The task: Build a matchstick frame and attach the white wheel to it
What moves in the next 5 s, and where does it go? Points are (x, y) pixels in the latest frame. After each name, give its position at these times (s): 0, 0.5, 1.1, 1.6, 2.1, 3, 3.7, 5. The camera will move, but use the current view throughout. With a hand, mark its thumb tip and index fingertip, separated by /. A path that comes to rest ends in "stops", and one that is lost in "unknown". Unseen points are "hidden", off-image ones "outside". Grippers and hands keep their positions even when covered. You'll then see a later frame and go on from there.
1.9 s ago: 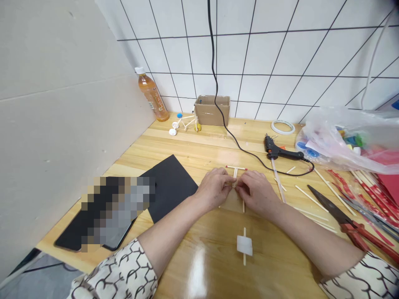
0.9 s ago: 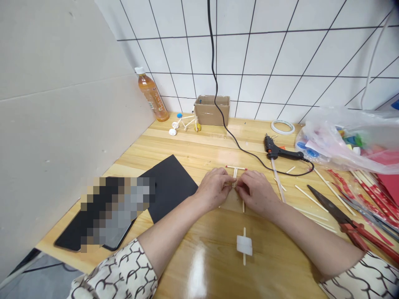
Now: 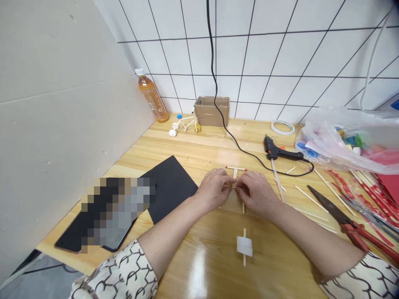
right hand: (241, 188)/(240, 192) (241, 189)/(240, 192) (240, 188)/(240, 192) (241, 188)/(240, 191) (242, 190)/(240, 192) (245, 182)/(245, 184) (242, 188)/(241, 191) (241, 188)/(241, 192)

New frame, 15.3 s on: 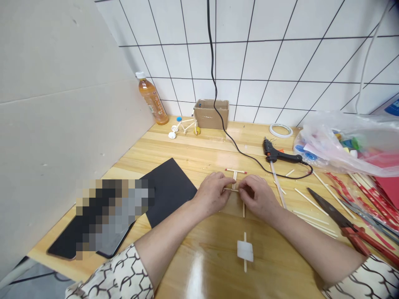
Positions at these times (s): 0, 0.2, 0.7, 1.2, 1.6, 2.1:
left hand: (228, 190)/(236, 183) (225, 189)/(233, 182) (215, 199)/(215, 205) (209, 198)/(209, 206) (211, 203)/(209, 208) (211, 212)/(208, 215)
right hand: (243, 190)/(241, 192) (244, 188)/(242, 190) (252, 179)/(251, 183) (265, 169)/(263, 170) (289, 159)/(284, 154) (290, 159)/(282, 152)

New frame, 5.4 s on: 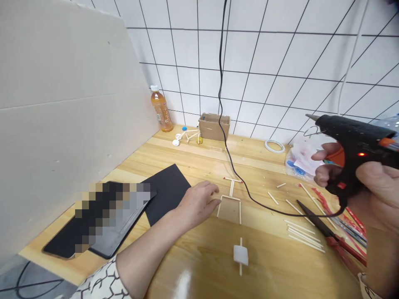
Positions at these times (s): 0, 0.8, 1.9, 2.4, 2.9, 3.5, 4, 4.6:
black hot glue gun: (358, 148) (278, 204) (254, 201) (254, 206) stops
left hand: (218, 201)/(218, 195) (209, 289)/(213, 259) (216, 219)/(216, 216) (213, 217)/(213, 221) (213, 217)/(213, 219) (215, 216)/(213, 218) (218, 210)/(214, 213) (217, 209)/(213, 215)
right hand: (349, 158)/(330, 145) (278, 210)/(258, 210) (252, 207)/(244, 213) (251, 212)/(243, 218) (250, 212)/(243, 218) (251, 211)/(243, 216) (250, 209)/(242, 214) (249, 209)/(243, 218)

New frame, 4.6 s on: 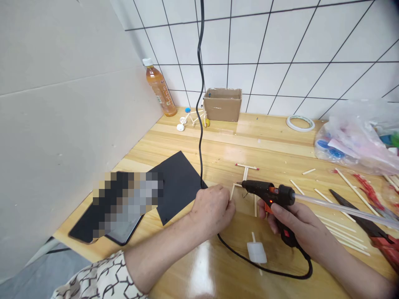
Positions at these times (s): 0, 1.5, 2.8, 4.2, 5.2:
black hot glue gun: (272, 198) (273, 196) (361, 130) (283, 134) (283, 134)
left hand: (229, 200)/(224, 206) (226, 197)/(223, 202) (228, 185)/(230, 195) (231, 182)/(235, 183) (238, 179)/(239, 183)
right hand: (269, 204)/(259, 212) (270, 204)/(259, 208) (334, 145)/(330, 151) (257, 189)/(254, 192) (252, 182)/(251, 186)

